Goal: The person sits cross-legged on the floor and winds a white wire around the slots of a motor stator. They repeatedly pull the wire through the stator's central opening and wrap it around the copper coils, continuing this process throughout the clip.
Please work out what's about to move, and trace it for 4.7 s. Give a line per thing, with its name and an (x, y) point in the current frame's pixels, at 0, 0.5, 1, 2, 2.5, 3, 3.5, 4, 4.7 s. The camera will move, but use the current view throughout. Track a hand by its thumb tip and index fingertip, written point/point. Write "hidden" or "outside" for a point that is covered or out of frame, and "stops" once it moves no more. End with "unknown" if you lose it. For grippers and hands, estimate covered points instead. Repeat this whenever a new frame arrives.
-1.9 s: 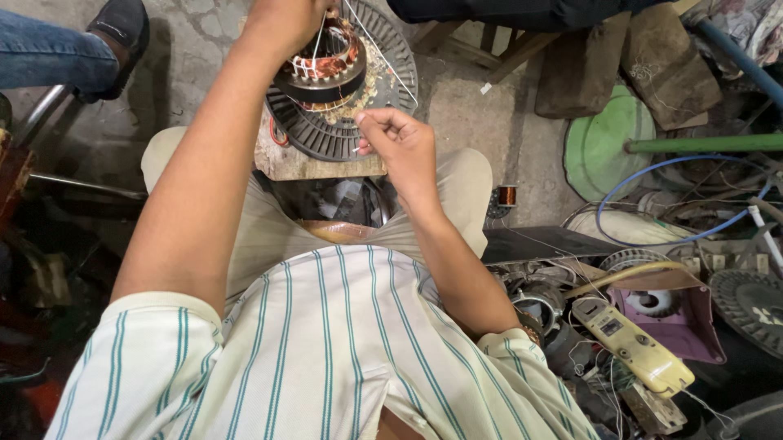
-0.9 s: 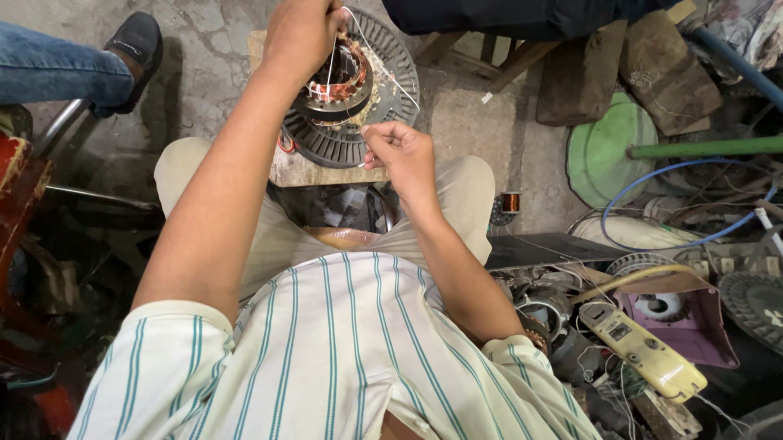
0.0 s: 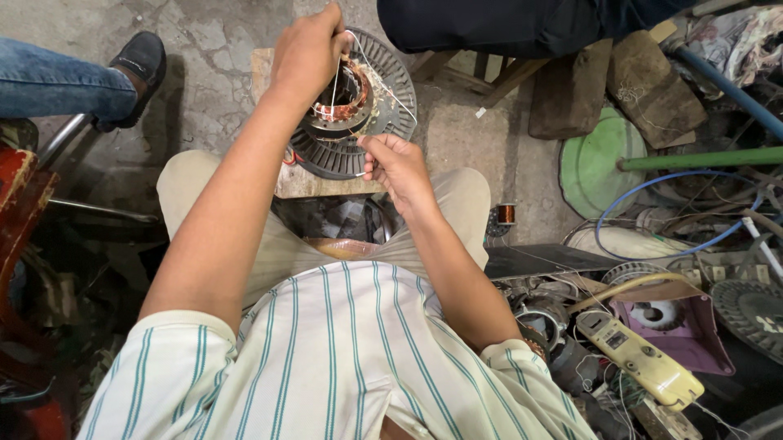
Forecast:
white lacing string: (382, 83) (382, 84) (383, 84) (356, 150) (349, 147) (352, 145) (353, 149) (357, 145) (344, 146)
right hand: (363, 141)/(367, 152) (348, 140)/(357, 143) (357, 137)/(377, 120) (356, 80)/(359, 79) (354, 226)/(351, 224) (349, 162)/(360, 160) (346, 165)/(357, 164) (342, 181)/(349, 182) (333, 160)/(354, 156)

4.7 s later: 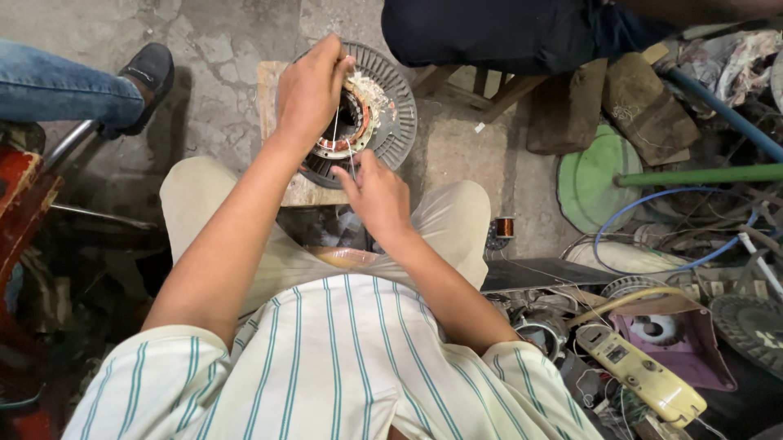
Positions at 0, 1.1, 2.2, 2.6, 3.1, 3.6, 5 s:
motor stator with copper coils: (339, 120) (323, 102) (322, 111) (324, 111) (330, 111) (335, 111) (337, 113)
white lacing string: (351, 156) (345, 205) (362, 221) (330, 242) (306, 258) hidden (354, 201)
left hand: (353, 55)/(337, 58) (364, 125)/(353, 116) (337, 149)/(334, 143) (340, 155)/(333, 143) (348, 154)/(344, 143) (353, 185)/(363, 176) (355, 176)/(347, 178)
right hand: (339, 169)/(360, 166) (371, 285)/(383, 299) (430, 355)/(441, 353) (416, 257)/(416, 251) (395, 257)/(392, 240) (404, 236)/(401, 222) (365, 172)/(360, 130)

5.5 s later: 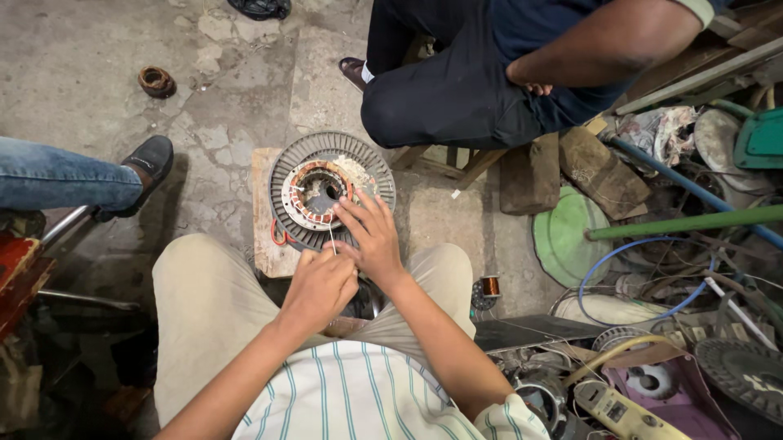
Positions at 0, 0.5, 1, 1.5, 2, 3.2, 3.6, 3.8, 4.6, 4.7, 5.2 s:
white lacing string: (333, 243) (354, 282) (332, 208) (329, 201) (330, 217) (336, 227) (339, 219) (344, 217) (386, 217) (390, 218) (386, 234)
left hand: (353, 276)/(348, 275) (357, 251)/(348, 250) (325, 177)/(313, 196) (320, 163)/(309, 185) (317, 156)/(308, 179) (338, 176)/(337, 187) (333, 211)/(318, 181) (330, 214)/(320, 190) (337, 224)/(339, 219) (335, 219)/(337, 213) (330, 208)/(330, 202)
right hand: (332, 243)/(337, 207) (345, 227)/(342, 214) (333, 221)/(338, 217) (331, 216)/(339, 217) (327, 224)/(338, 215) (331, 216)/(333, 208) (342, 196)/(337, 197) (359, 188)/(350, 191) (410, 216)/(406, 220) (417, 224)/(413, 227) (439, 244)/(421, 250)

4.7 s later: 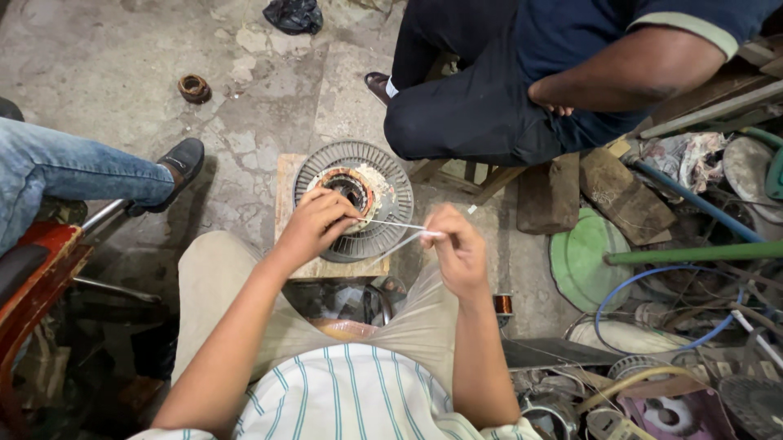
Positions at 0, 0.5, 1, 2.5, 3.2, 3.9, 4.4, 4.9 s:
white lacing string: (406, 227) (401, 243) (414, 286) (422, 245) (448, 259) (437, 253) stops
left hand: (352, 225)/(354, 219) (347, 214)/(347, 208) (344, 211)/(344, 204) stops
right hand: (433, 235)/(428, 238) (454, 256)/(435, 261) (482, 369)/(466, 336) (458, 302)/(458, 298) (357, 248)/(354, 247) (351, 245)/(348, 238) (355, 239)/(357, 237) (347, 242)/(354, 240)

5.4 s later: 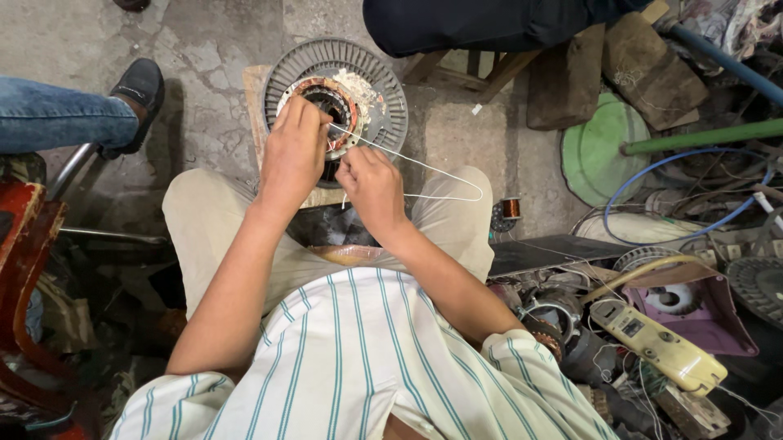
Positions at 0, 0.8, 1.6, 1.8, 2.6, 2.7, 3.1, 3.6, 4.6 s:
right hand: (342, 167)/(350, 167) (336, 172)/(342, 155) (341, 166)/(346, 161) (337, 163)/(340, 159) (341, 173)/(345, 162) (346, 178)/(344, 162) (348, 177)/(346, 167) (340, 176)/(341, 167) (340, 144)/(346, 130)

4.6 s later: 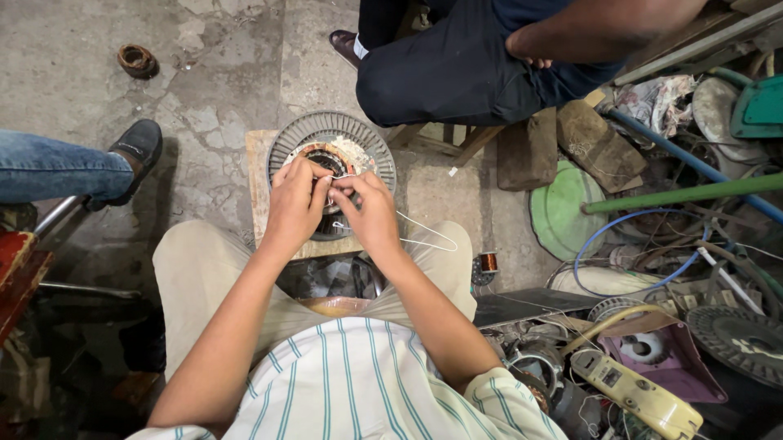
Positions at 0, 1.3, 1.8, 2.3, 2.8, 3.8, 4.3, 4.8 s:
white lacing string: (426, 229) (347, 218) (345, 209) (339, 206) (323, 236) stops
left hand: (327, 181)/(322, 177) (322, 173)/(317, 170) (323, 174)/(317, 171) (322, 174)/(317, 171) (328, 177)/(325, 172) (325, 202)/(335, 187) (324, 204)/(327, 188) (323, 203)/(329, 194)
right hand: (331, 194)/(337, 182) (337, 240)/(345, 235) (329, 231)/(335, 230) (339, 227)/(353, 227) (323, 268)/(330, 269) (325, 288)/(329, 281) (319, 280)/(322, 274) (317, 275)/(320, 270)

